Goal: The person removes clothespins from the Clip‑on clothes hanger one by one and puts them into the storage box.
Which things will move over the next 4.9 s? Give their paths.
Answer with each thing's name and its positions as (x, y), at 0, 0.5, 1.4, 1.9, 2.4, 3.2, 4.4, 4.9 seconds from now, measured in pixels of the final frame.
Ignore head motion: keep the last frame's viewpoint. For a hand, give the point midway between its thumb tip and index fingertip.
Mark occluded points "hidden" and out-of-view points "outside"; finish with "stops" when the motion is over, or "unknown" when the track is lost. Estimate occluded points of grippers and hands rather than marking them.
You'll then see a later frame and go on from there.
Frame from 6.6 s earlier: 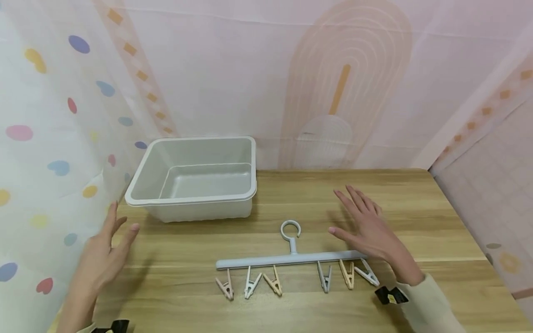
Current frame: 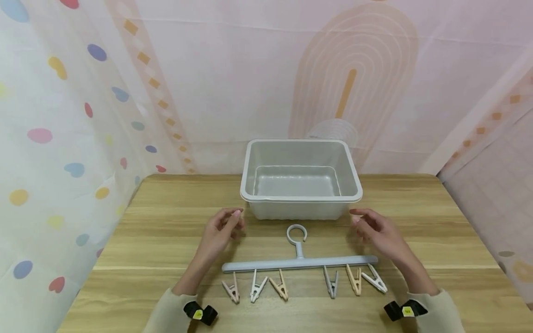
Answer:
pale blue clip-on clothes hanger: (301, 263) (301, 263) (300, 263) (301, 262) (302, 255) (303, 240) (314, 234) (323, 230)
dusty pink clothespin: (233, 292) (233, 292) (233, 292) (235, 296) hidden hidden hidden (239, 239)
white clothespin: (257, 290) (257, 290) (257, 290) (255, 289) hidden hidden (259, 236) (266, 230)

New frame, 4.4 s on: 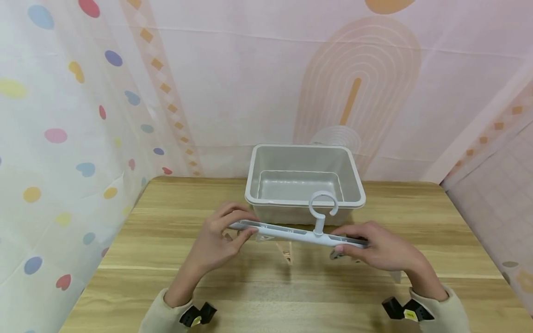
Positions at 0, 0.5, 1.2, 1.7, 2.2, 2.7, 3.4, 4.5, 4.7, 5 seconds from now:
pale blue clip-on clothes hanger: (316, 238) (325, 233) (338, 235) (344, 239) (345, 241) (347, 242) (348, 241) (353, 240) stops
dusty pink clothespin: hidden (244, 239) (251, 233) (249, 234) (243, 232) (240, 229) (240, 228) (236, 216) (237, 208) (241, 199)
white clothespin: (263, 238) (270, 232) (280, 230) (284, 232) (284, 236) (289, 239) (296, 243) (299, 240) stops
left hand: (246, 225) (236, 215) (249, 239) (246, 237) (241, 237) (238, 237) (240, 234) (233, 223) (233, 215) (236, 205)
right hand: (320, 245) (330, 242) (342, 243) (348, 247) (348, 245) (351, 249) (350, 248) (357, 245) stops

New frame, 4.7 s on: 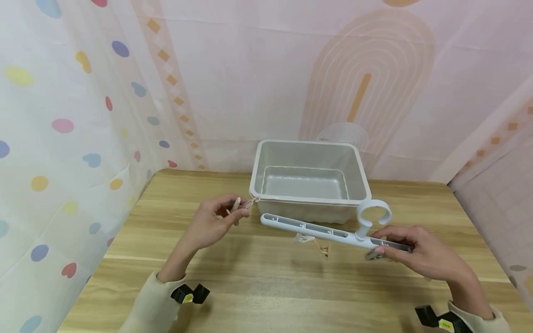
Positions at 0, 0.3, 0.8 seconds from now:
dusty pink clothespin: (242, 204) (246, 196) (254, 184)
left hand: (237, 211) (240, 201) (246, 190)

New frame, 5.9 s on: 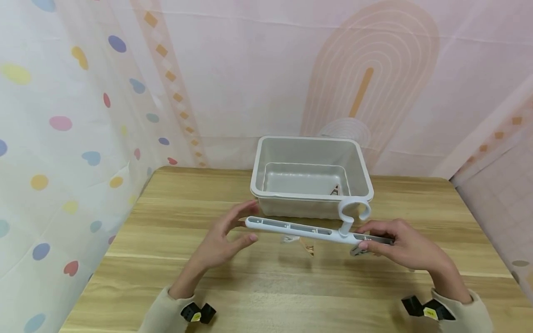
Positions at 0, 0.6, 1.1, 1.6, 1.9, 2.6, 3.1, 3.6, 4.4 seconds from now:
white clothespin: hidden (287, 238) (285, 237) (281, 239) (278, 237) (269, 237) (268, 235) (273, 235) (266, 226)

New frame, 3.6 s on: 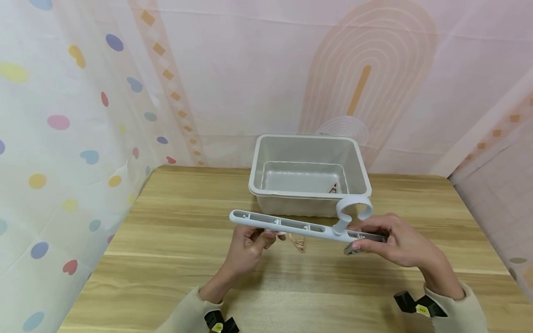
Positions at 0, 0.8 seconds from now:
white clothespin: (271, 233) (264, 224)

